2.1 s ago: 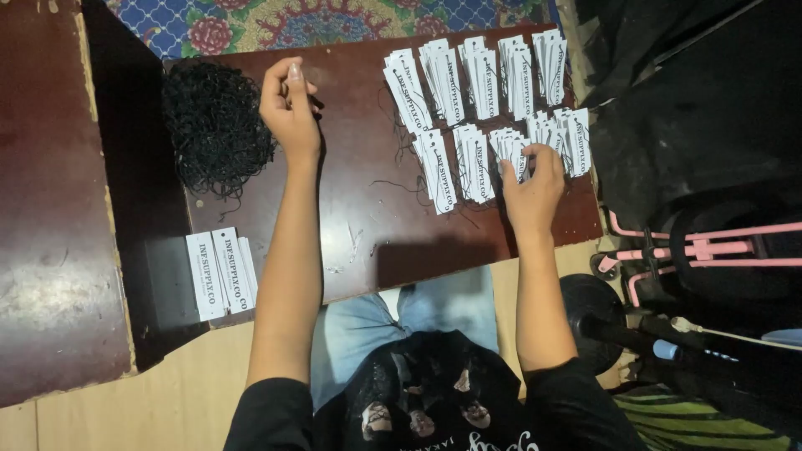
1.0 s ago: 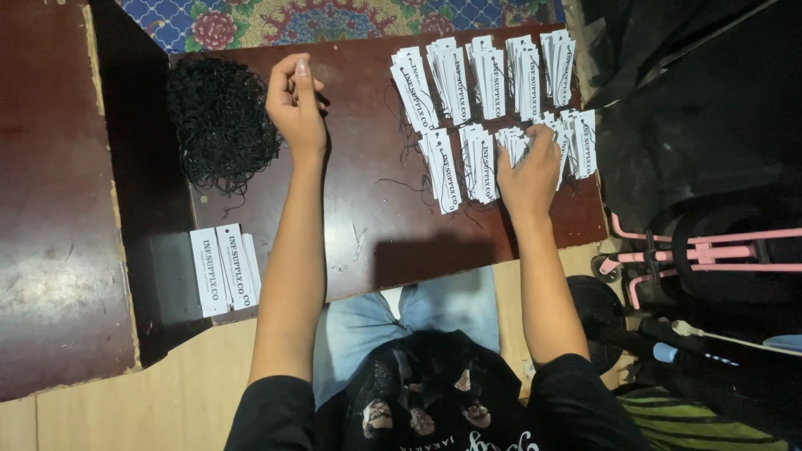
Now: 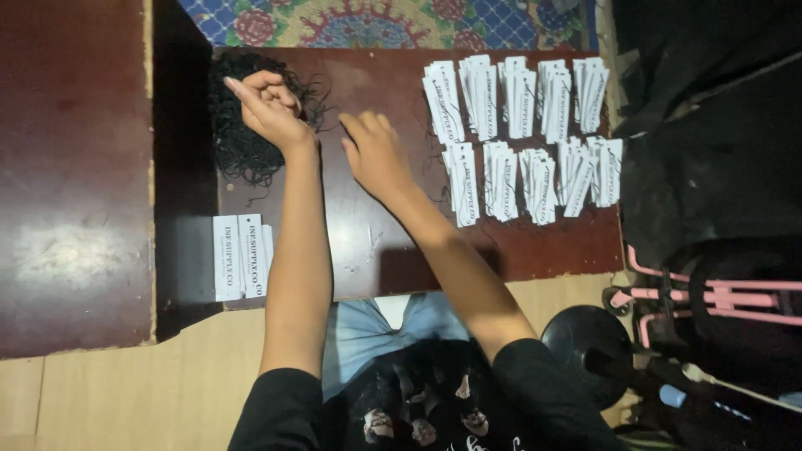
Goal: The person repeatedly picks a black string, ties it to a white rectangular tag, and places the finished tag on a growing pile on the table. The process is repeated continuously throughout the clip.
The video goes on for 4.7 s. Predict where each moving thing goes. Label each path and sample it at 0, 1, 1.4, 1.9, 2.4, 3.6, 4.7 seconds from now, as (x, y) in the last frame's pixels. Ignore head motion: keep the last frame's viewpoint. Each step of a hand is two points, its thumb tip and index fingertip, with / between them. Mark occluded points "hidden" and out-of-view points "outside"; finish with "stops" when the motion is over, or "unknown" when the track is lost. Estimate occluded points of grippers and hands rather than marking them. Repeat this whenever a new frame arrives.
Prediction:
black string: hidden hidden hidden (320, 127) (372, 95) (344, 99) (349, 102)
left hand: (230, 85)/(279, 83) (213, 80)/(255, 86) (229, 69)/(269, 90) (236, 67)/(274, 88) (350, 79)/(370, 119) (338, 79)/(349, 93) (321, 72)/(333, 81)
right hand: (347, 141)/(341, 119) (326, 127)/(327, 130) (347, 99)/(342, 97) (316, 144)/(316, 130) (387, 82)/(378, 76) (351, 109)/(344, 110) (356, 105)/(353, 109)

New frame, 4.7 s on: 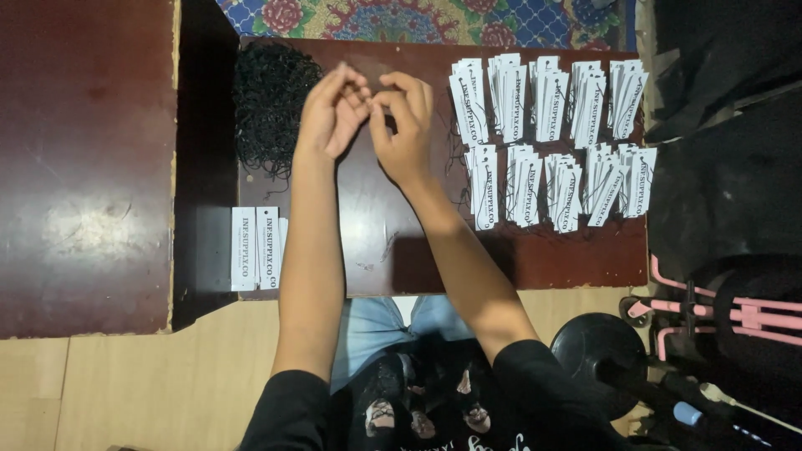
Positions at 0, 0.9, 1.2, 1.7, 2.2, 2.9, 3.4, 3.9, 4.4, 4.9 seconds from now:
white rectangular tag: (267, 247) (267, 247) (267, 247) (290, 213) (415, 102) (417, 104) (391, 106) (375, 86) stops
black string: (371, 99) (402, 92) (403, 91) (404, 91) (401, 77) (402, 86) (399, 88) (373, 89) stops
left hand: (344, 67)/(356, 77) (341, 111)/(372, 81) (400, 95)/(404, 94) (395, 102)/(400, 92) (395, 85)/(405, 78) (403, 89)/(413, 86) (385, 75)/(391, 80) (347, 65)/(351, 66) stops
right hand: (378, 103)/(375, 107) (341, 116)/(345, 126) (257, 237)/(268, 208) (302, 196)/(284, 179) (418, 103)/(415, 86) (413, 90)/(410, 80) (414, 93)/(409, 94) (410, 114)/(408, 119) (383, 115)/(393, 98) (380, 116)/(381, 100)

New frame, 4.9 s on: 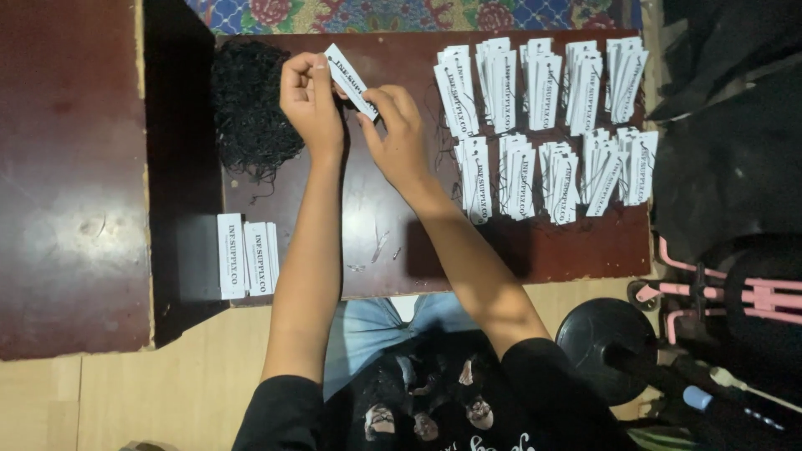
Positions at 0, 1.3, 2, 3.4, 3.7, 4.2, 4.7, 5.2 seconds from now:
white rectangular tag: (352, 83) (654, 168) (638, 167) stops
black string: (348, 85) (653, 163) (647, 166) hidden hidden hidden hidden hidden
black string: hidden hidden hidden (335, 102) (336, 100) (356, 85) (360, 80) (352, 80)
left hand: (317, 60)/(323, 64) (323, 57)/(355, 70) (317, 55)/(349, 73) (278, 56)/(316, 75) (292, 55)/(326, 80) (333, 61)/(342, 90) (352, 67)/(346, 103) (339, 61)/(335, 86)
right hand: (363, 113)/(363, 97) (641, 196)/(668, 187) (631, 187)/(664, 176) (346, 107)/(343, 103) (348, 98)/(346, 98) (371, 88)/(366, 75) (372, 83)/(365, 71) (365, 83)/(361, 77)

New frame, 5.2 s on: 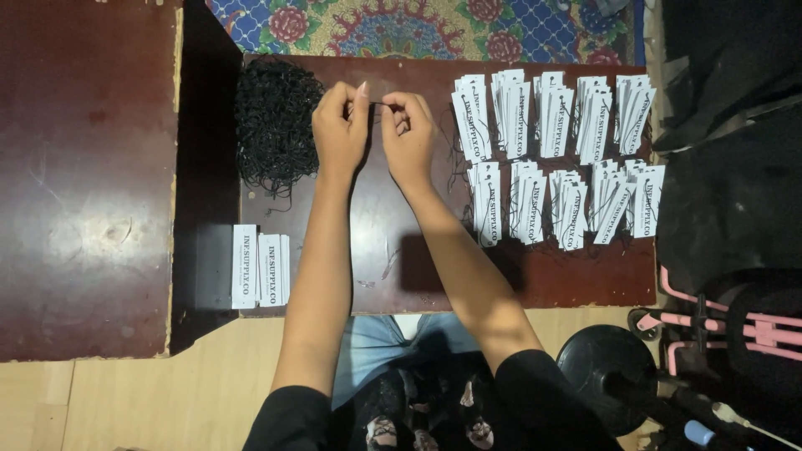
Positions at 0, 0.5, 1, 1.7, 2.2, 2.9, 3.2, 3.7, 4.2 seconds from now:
white rectangular tag: (269, 271) (269, 271) (269, 271) (269, 271) (269, 271) (269, 271) (269, 271) (270, 269) (400, 117)
black string: (376, 104) (387, 106) (367, 119) (368, 121) (360, 115) (383, 101) (393, 124) (392, 124) (391, 95)
left hand: (365, 87)/(359, 109) (379, 94)/(389, 117) (353, 90)/(357, 89) (314, 89)/(318, 81) (318, 96)/(329, 88) (378, 97)/(385, 97) (385, 92)/(387, 97) (382, 91)/(383, 94) (392, 93)/(390, 86)
right hand: (388, 108)/(385, 102) (391, 103)/(387, 99) (386, 114)/(379, 116) (422, 122)/(409, 118) (399, 118)/(395, 126) (344, 146)/(328, 142) (261, 275)/(267, 234) (272, 246)/(260, 220) (409, 99)/(421, 77)

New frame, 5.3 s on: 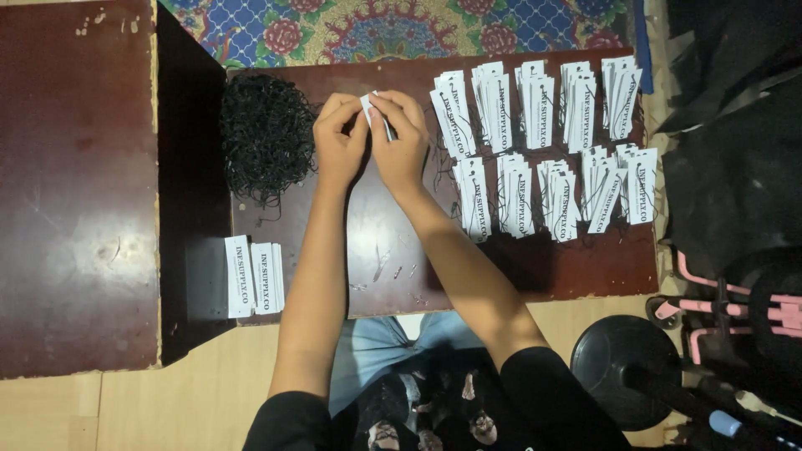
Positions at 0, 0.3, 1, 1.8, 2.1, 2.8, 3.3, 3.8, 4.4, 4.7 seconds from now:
white rectangular tag: (377, 118) (373, 119) (333, 107) (334, 107) (362, 85) (562, 92) (560, 91) (553, 112) stops
black string: (370, 101) (371, 105) (328, 130) (343, 109) (380, 81) (577, 90) hidden hidden hidden hidden
left hand: (366, 109)/(374, 102) (364, 107)/(375, 111) (309, 92)/(317, 91) (323, 91)/(330, 89) (314, 90)/(343, 88) (347, 84)/(362, 93) (347, 85)/(362, 94) (347, 86)/(363, 95) (278, 96)/(314, 105) (246, 105)/(296, 111)
right hand: (373, 108)/(370, 96) (377, 105)/(373, 104) (337, 179)/(330, 179) (352, 130)/(355, 114) (384, 117)/(393, 101) (563, 124)/(581, 112) (534, 134)/(550, 125) (532, 114)/(546, 111) (378, 153)/(382, 144) (339, 158)/(335, 146)

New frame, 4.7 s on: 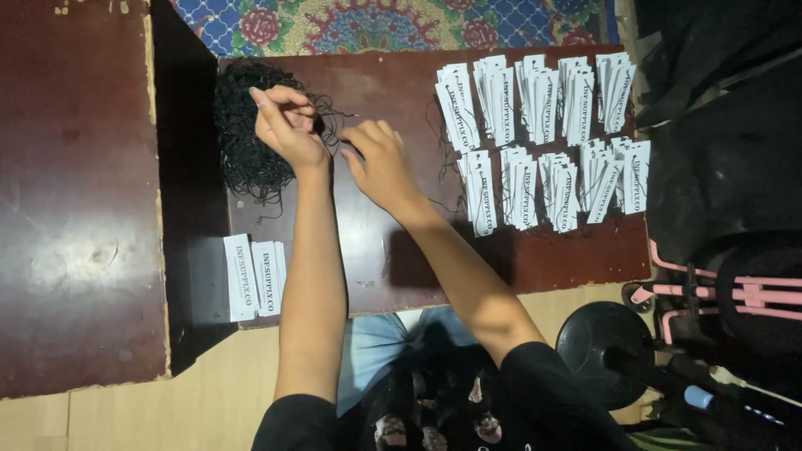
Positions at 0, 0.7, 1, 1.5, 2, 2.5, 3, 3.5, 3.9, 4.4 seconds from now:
white rectangular tag: (267, 278) (267, 278) (267, 278) (267, 278) (267, 278) (267, 278) (267, 278) (267, 278) (262, 267) (401, 112)
black string: (333, 138) (331, 158) (358, 128) (381, 116) (394, 122) (380, 106) (393, 110) (404, 114) (401, 111) (395, 96)
left hand: (254, 95)/(304, 102) (225, 103)/(277, 115) (328, 96)/(347, 100) (354, 93)/(353, 119) (376, 99)/(375, 92) (376, 95)/(380, 97) (395, 100)/(396, 97) (407, 105)/(403, 111) (403, 104)/(401, 107) (392, 100)/(400, 86)
right hand: (347, 151)/(344, 139) (340, 160)/(341, 161) (371, 124)/(365, 122) (410, 104)/(405, 102) (420, 100)/(416, 96) (386, 116)/(382, 116) (337, 155)/(334, 155) (273, 273)/(270, 238) (272, 236)/(263, 234) (411, 105)/(402, 79)

